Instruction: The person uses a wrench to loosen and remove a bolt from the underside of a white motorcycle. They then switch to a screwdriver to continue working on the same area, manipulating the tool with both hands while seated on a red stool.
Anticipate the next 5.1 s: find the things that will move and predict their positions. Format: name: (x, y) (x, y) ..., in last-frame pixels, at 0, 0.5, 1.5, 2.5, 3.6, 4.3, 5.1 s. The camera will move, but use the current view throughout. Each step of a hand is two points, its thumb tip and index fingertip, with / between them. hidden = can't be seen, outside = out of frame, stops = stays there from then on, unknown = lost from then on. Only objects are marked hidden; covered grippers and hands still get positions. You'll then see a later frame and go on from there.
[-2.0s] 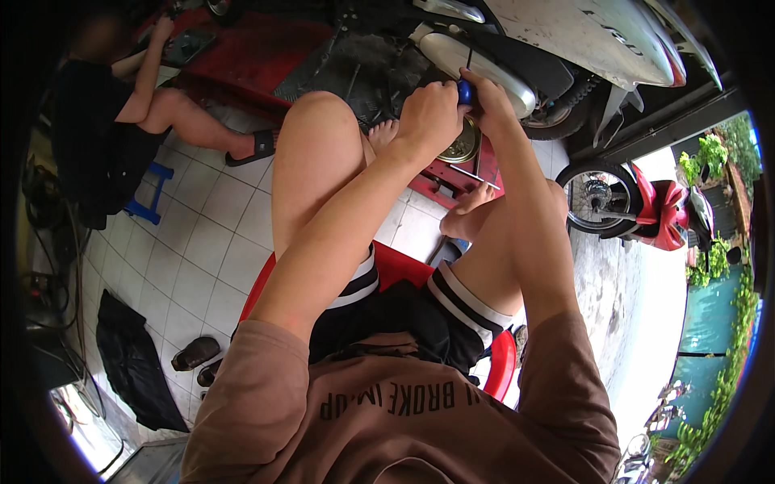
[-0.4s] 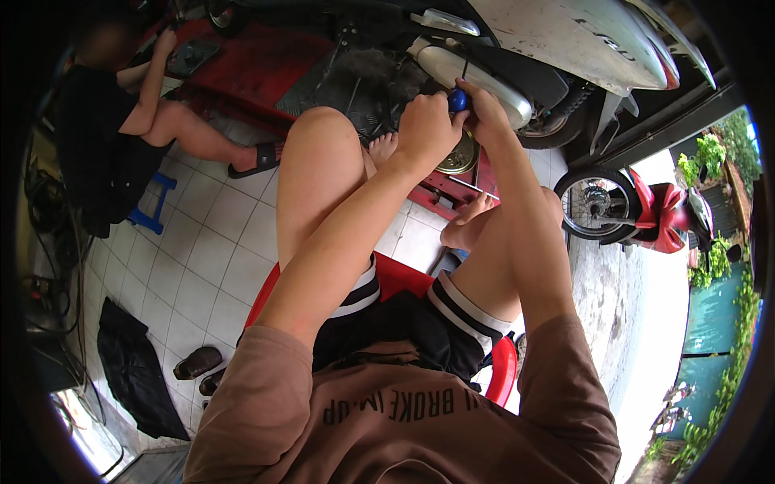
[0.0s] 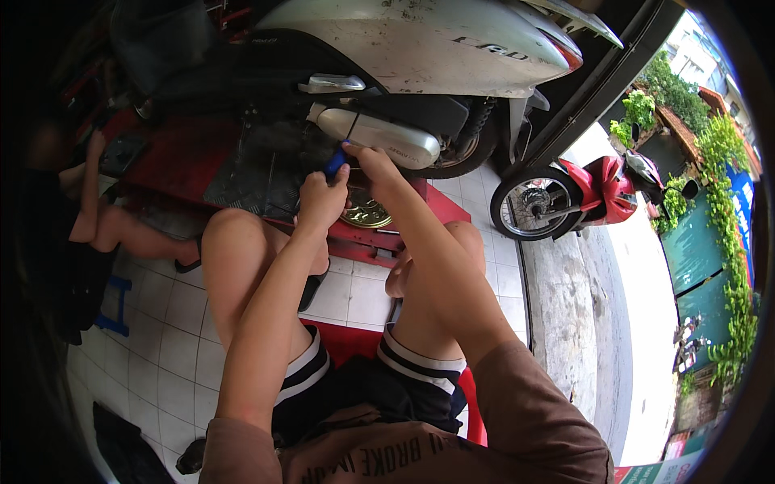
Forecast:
blue-handled screwdriver: (340, 152) (345, 158) (362, 159) (360, 155) (350, 148) (355, 151) (355, 157)
left hand: (348, 165)/(343, 187) (350, 181)/(335, 185) (371, 181)/(351, 183) (365, 171)/(358, 189) (361, 163)/(350, 181) (357, 167)/(354, 192) (365, 174)/(353, 192)
right hand: (347, 141)/(343, 152) (341, 148)/(345, 158) (356, 140)/(359, 149) (358, 142)/(353, 147) (357, 135)/(346, 146) (355, 142)/(358, 148) (355, 148)/(349, 154)

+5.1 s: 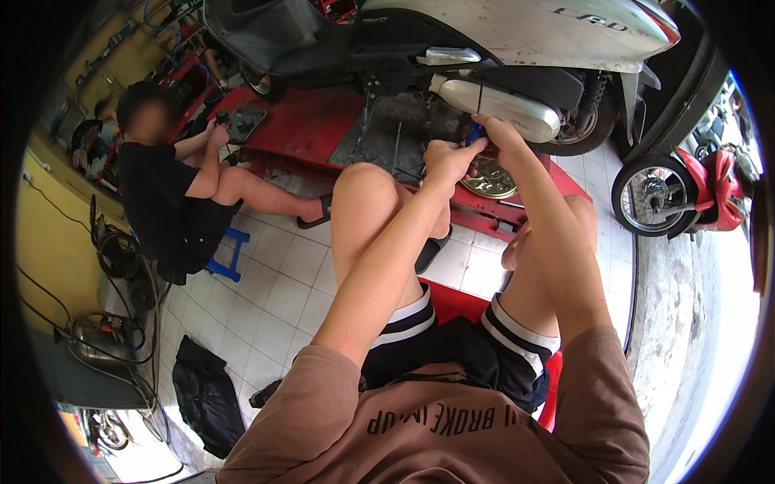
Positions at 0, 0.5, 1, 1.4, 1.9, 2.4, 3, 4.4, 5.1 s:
blue-handled screwdriver: (476, 125) (484, 125) (555, 170) (583, 186) (575, 190) (579, 153) (574, 136) (543, 137) (548, 174)
left hand: (486, 140)/(475, 157) (497, 137)/(494, 155) (499, 251)/(499, 246) (479, 211)/(480, 210) (484, 185)/(483, 182) (492, 121)/(492, 124) (490, 81)/(492, 82) (504, 59)/(507, 66) (556, 119)/(554, 122)
right hand: (476, 116)/(471, 122) (487, 118)/(482, 126) (576, 170)/(582, 175) (607, 195)/(610, 202) (601, 204)/(600, 207) (594, 171)/(597, 171) (589, 145)/(595, 147) (549, 163)/(550, 173) (535, 196)/(546, 189)

